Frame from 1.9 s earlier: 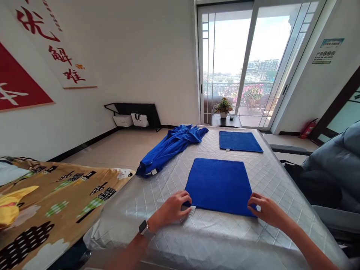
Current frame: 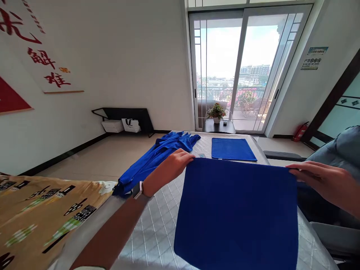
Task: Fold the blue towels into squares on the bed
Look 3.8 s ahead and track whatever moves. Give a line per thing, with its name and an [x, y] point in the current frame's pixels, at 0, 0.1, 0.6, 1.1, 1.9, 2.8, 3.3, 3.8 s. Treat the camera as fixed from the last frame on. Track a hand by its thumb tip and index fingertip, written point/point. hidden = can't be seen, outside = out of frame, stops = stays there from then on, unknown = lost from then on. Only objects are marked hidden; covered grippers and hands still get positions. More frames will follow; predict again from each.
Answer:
blue towel: [237, 214] [236, 202] [237, 127] [233, 147] [232, 149] [230, 151] stops
left hand: [192, 161]/[196, 159] [200, 152]/[202, 154] [213, 128]/[214, 127] [214, 157]/[216, 157] [214, 161]/[215, 161] unknown

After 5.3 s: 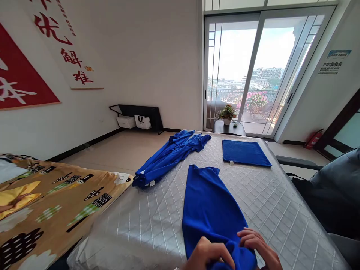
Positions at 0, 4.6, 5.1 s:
blue towel: [215, 214] [227, 203] [229, 205]
left hand: outside [164, 217]/[167, 214] [175, 179]/[178, 176]

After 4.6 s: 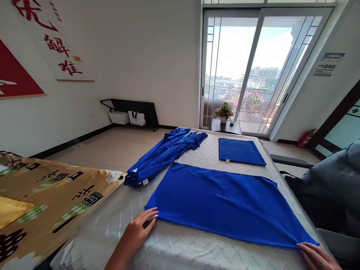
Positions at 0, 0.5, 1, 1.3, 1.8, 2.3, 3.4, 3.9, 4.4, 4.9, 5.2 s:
blue towel: [222, 201] [224, 204] [228, 206] [226, 202] [224, 200] stops
left hand: [157, 217]/[160, 213] [169, 178]/[172, 174] [181, 169]/[182, 164] [181, 169]/[182, 164] [181, 170]/[180, 163] [182, 170]/[176, 163] unknown

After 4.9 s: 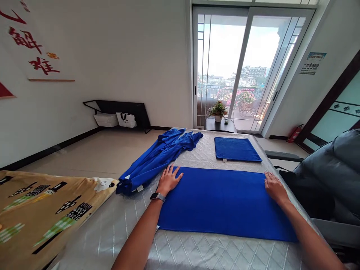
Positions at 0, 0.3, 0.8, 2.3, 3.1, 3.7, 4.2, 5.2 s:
right hand: [265, 179]/[264, 172] [219, 196]/[218, 181] [266, 198]/[269, 188] [248, 178]/[246, 170] [266, 181]/[267, 175] [222, 204]/[224, 190] [276, 206]/[280, 196] [221, 219]/[220, 200]

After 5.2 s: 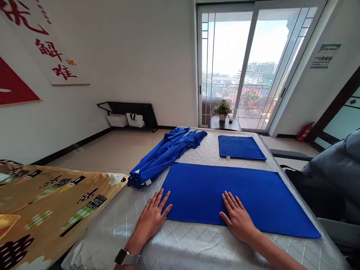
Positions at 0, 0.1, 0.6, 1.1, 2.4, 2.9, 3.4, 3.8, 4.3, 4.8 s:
blue towel: [227, 195] [227, 195] [227, 195] [226, 194] [246, 195] [237, 197] [214, 196] [208, 197] [209, 198] [204, 185]
right hand: [222, 213]/[222, 195] [230, 214]/[231, 196] [288, 218]/[284, 211] [276, 172]/[274, 172] [291, 173]/[291, 175] [269, 158]/[267, 159] [201, 158]/[198, 158] [188, 163]/[186, 164] [188, 162]/[186, 163] [217, 143]/[214, 142]

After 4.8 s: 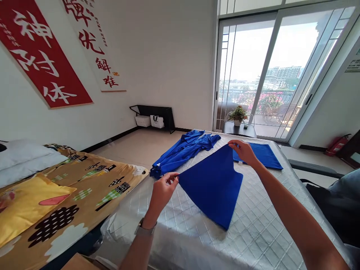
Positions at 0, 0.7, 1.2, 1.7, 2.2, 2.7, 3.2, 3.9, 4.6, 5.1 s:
blue towel: [215, 184] [231, 182] [279, 188] [233, 201] [232, 196] [234, 191] [243, 207] [237, 173] [231, 193] [231, 194]
left hand: [179, 176]/[180, 175] [191, 145]/[188, 144] [255, 197]/[262, 198] [198, 210]/[201, 211] [197, 207]/[199, 204] [198, 195]/[199, 194] [196, 167]/[196, 165] [198, 171]/[201, 174] [194, 203]/[196, 204] [193, 206]/[195, 208]
right hand: [230, 145]/[228, 144] [280, 144]/[277, 141] [306, 131]/[307, 129] [226, 182]/[226, 182] [271, 245]/[266, 241] [283, 237]/[276, 226] [323, 214]/[313, 200] [284, 202]/[279, 196] [272, 239]/[263, 233] [268, 240]/[264, 240]

